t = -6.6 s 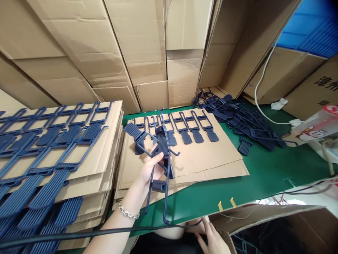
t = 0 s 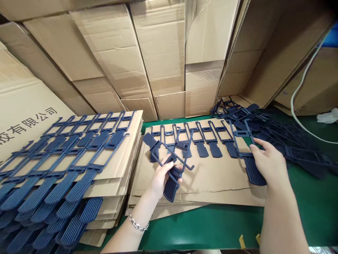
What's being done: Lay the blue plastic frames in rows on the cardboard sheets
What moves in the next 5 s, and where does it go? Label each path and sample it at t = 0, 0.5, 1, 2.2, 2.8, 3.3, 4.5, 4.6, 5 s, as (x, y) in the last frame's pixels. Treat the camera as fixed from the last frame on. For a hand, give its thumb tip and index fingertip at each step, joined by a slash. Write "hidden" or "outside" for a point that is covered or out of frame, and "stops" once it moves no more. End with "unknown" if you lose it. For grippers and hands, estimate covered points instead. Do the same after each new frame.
bunch of blue plastic frames: (170, 162) (171, 162) (171, 163) (171, 164) (179, 176) (186, 179) (194, 183) (188, 172) (179, 166)
blue plastic frame: (247, 152) (253, 185) hidden (243, 174) stops
left hand: (172, 162)/(172, 154) (173, 162)/(172, 153) (174, 162)/(175, 154) (175, 165)/(178, 156) (182, 176)/(187, 163) (183, 184)/(194, 172) (198, 195)/(198, 176) (191, 181)/(193, 167) (180, 172)/(183, 162)
right hand: (251, 146)/(251, 140) (256, 176)/(255, 171) unknown

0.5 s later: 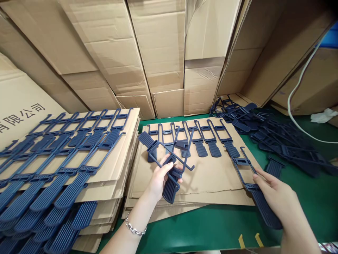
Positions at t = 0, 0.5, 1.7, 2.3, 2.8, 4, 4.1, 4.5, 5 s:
bunch of blue plastic frames: (170, 162) (170, 164) (170, 165) (179, 177) (187, 181) (195, 185) (188, 174) (179, 167) (177, 164)
blue plastic frame: (252, 185) hidden (243, 174) stops
left hand: (172, 163)/(171, 153) (173, 163)/(174, 154) (174, 166)/(177, 156) (182, 178)/(187, 164) (183, 186)/(194, 173) (198, 197)/(199, 178) (192, 183)/(194, 168) (180, 173)/(183, 163) (179, 171)/(182, 165)

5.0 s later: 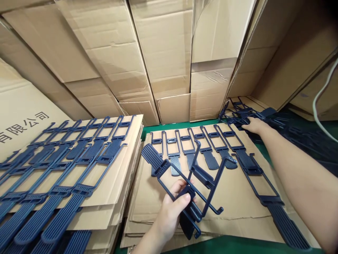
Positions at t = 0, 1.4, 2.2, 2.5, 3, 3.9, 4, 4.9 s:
bunch of blue plastic frames: (186, 185) (183, 185) (189, 191) (188, 194) (186, 192) (183, 190) (186, 192) (186, 199)
blue plastic frame: hidden (283, 95) outside outside outside outside (264, 210) (216, 224)
left hand: (189, 195)/(191, 185) (188, 192)/(188, 183) (191, 192)/(200, 187) (183, 189)/(194, 178) (185, 189)/(190, 179) (189, 191)/(189, 175) (187, 189)/(188, 175) (199, 207)/(191, 191)
right hand: (241, 125)/(248, 118) (274, 100)/(264, 100) outside/(196, 248) outside/(195, 241) outside (249, 245)/(231, 228) (231, 209)/(219, 191) (204, 201)/(195, 194)

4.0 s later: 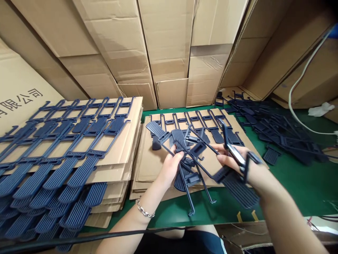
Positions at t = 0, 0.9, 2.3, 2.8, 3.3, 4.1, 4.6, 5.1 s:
blue plastic frame: (238, 157) (204, 171) (254, 189) (231, 170) (229, 169) (227, 166) (223, 160) (223, 157)
left hand: (183, 152)/(184, 144) (192, 164)/(186, 156) (182, 159)/(180, 153) (181, 157)/(178, 152) (182, 154)/(178, 150) (183, 154)/(181, 149) (184, 156)/(183, 150) (185, 156)/(184, 153)
right hand: (216, 158)/(208, 151) (197, 156)/(189, 155) (275, 185)/(252, 164) (224, 165)/(229, 158) (223, 162)/(229, 158) (219, 159)/(229, 155) (217, 159)/(231, 142) (215, 156)/(230, 140)

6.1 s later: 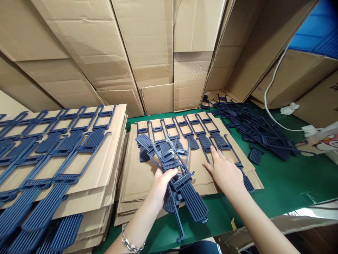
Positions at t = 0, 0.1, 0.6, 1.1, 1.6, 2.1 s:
blue plastic frame: (212, 160) (213, 160) (217, 167) stops
right hand: (205, 162)/(212, 147) (209, 158)/(216, 146) (230, 161)/(236, 149) (230, 160)/(234, 146) stops

